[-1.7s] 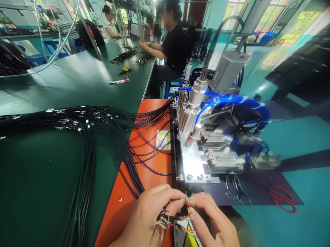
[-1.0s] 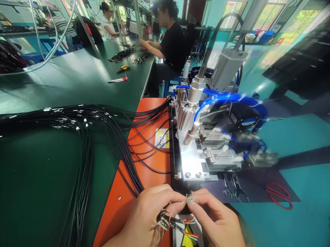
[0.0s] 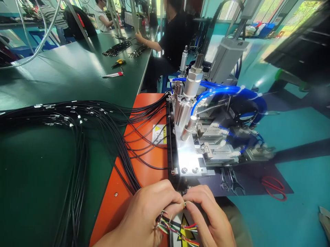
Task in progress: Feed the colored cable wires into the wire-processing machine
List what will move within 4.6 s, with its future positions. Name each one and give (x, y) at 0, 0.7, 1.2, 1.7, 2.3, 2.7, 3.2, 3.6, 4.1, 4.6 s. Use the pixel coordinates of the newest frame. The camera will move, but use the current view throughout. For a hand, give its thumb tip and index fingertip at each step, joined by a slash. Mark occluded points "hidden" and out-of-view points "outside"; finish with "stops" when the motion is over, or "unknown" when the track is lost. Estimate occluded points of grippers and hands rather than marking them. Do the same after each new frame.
bunch of black cables with colored wire ends: (171, 224) (169, 225) (174, 218) (178, 217) (179, 212) (180, 209) (170, 218) (170, 217) (168, 214) (169, 216)
black cable with colored wires: (184, 203) (183, 197) (185, 191) (188, 187) (192, 188) (192, 187) (183, 188) (183, 187) (173, 176) (156, 173)
left hand: (179, 205)/(183, 216) (179, 206)/(187, 207) (173, 195)/(176, 200) (173, 191)/(183, 188) unknown
right hand: (190, 202)/(184, 206) (191, 199)/(187, 210) (202, 190)/(197, 196) (199, 189)/(196, 195) (197, 186)/(197, 197) (195, 189)/(196, 196) (194, 186)/(197, 196) (195, 186)/(197, 196) (205, 197)/(201, 206) (186, 212)/(184, 213)

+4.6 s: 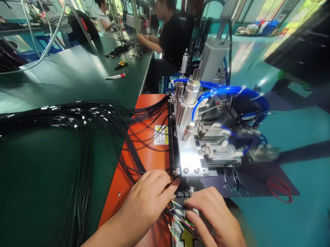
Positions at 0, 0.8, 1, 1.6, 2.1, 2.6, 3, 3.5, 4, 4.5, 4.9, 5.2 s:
bunch of black cables with colored wire ends: (171, 216) (173, 244) (180, 242) (181, 246) (168, 217) (169, 218) (169, 224) (171, 229) (172, 232) (175, 218) (177, 214) (182, 216)
black cable with colored wires: hidden (192, 226) (194, 218) (195, 214) (185, 202) (186, 206) (188, 210) (189, 212) (187, 206) (189, 195) (187, 190) (191, 188)
left hand: (172, 192)/(181, 184) (185, 218)/(195, 209) (188, 217)/(196, 209) (186, 221)/(196, 209) (185, 200)/(190, 210) (187, 205)/(192, 207) (184, 205)/(182, 222) (185, 211)/(187, 224) (182, 207)/(184, 222) (175, 198)/(182, 203) (169, 191)/(177, 205) (177, 193)/(187, 192)

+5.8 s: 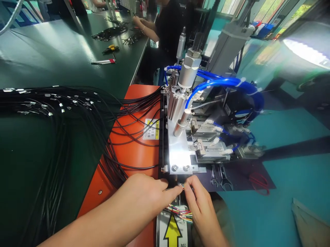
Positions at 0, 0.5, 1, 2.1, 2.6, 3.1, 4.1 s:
bunch of black cables with colored wire ends: (171, 211) (171, 209) (158, 215) (152, 217) (153, 237) (159, 230) (158, 224)
black cable with colored wires: (182, 186) (182, 184) (172, 187) (156, 169) (146, 167) stops
left hand: (163, 189)/(180, 187) (168, 189)/(181, 188) (156, 185)/(155, 194) (156, 187)/(164, 182) (161, 213)/(171, 197) (170, 208)/(177, 206) (167, 204)/(170, 210)
right hand: (187, 184)/(185, 194) (184, 183)/(186, 195) (184, 185)/(185, 193) (175, 212)/(179, 226) (186, 203)/(184, 215) (188, 203)/(181, 213) (176, 196)/(175, 205)

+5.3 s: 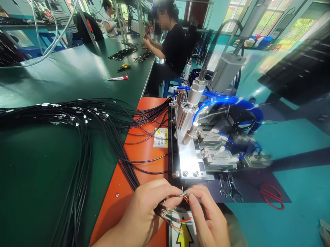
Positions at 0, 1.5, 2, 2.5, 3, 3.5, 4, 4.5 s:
bunch of black cables with colored wire ends: (165, 213) (167, 218) (173, 212) (178, 213) (184, 216) (183, 217) (172, 217) (173, 216)
black cable with colored wires: (183, 196) (183, 201) (187, 195) (187, 193) (192, 191) (192, 191) (183, 192) (183, 191)
left hand: (180, 197)/(186, 201) (178, 201)/(180, 215) (173, 192)/(183, 195) (176, 196)/(181, 196) (176, 194)/(190, 191) (178, 193)/(191, 192) (169, 191)/(168, 197) (171, 190)/(170, 194)
right hand: (190, 196)/(184, 202) (188, 202)/(183, 208) (203, 198)/(198, 204) (198, 194)/(193, 198) (196, 190)/(196, 201) (193, 190)/(198, 203) (193, 188)/(195, 202) (199, 187)/(198, 201)

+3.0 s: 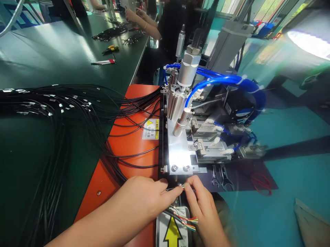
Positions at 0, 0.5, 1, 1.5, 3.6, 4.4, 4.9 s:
bunch of black cables with colored wire ends: (173, 213) (171, 215) (159, 216) (159, 216) (157, 240) (152, 216) (150, 225)
black cable with colored wires: (182, 186) (182, 186) (172, 188) (171, 187) (145, 169) stops
black cable with colored wires: hidden hidden hidden hidden (178, 208) (172, 197) (172, 202)
left hand: (165, 190)/(180, 186) (166, 190)/(181, 187) (156, 188)/(156, 194) (157, 188)/(157, 190) (167, 214)/(182, 198) (165, 196)/(172, 209) (162, 202)/(157, 222)

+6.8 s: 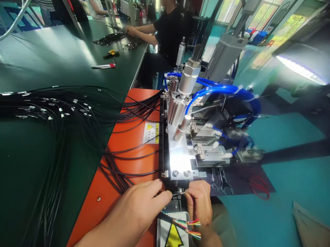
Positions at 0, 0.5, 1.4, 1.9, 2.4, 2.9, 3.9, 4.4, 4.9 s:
bunch of black cables with colored wire ends: (169, 219) (176, 223) (176, 222) (177, 217) (175, 218) (175, 219) (175, 217) (172, 220) (162, 221)
left hand: (165, 197)/(171, 200) (165, 200)/(181, 194) (165, 195)/(180, 193) (167, 190)/(181, 189) (168, 193)/(182, 191) (166, 193)/(183, 191) (167, 192)/(182, 191) (168, 195)/(183, 192) (155, 195)/(159, 195)
right hand: (190, 194)/(184, 197) (188, 190)/(186, 198) (188, 189)/(186, 199) (185, 187)/(186, 197) (188, 189)/(186, 199) (187, 189)/(186, 198) (187, 187)/(187, 198) (184, 189)/(188, 200) (183, 188)/(186, 198)

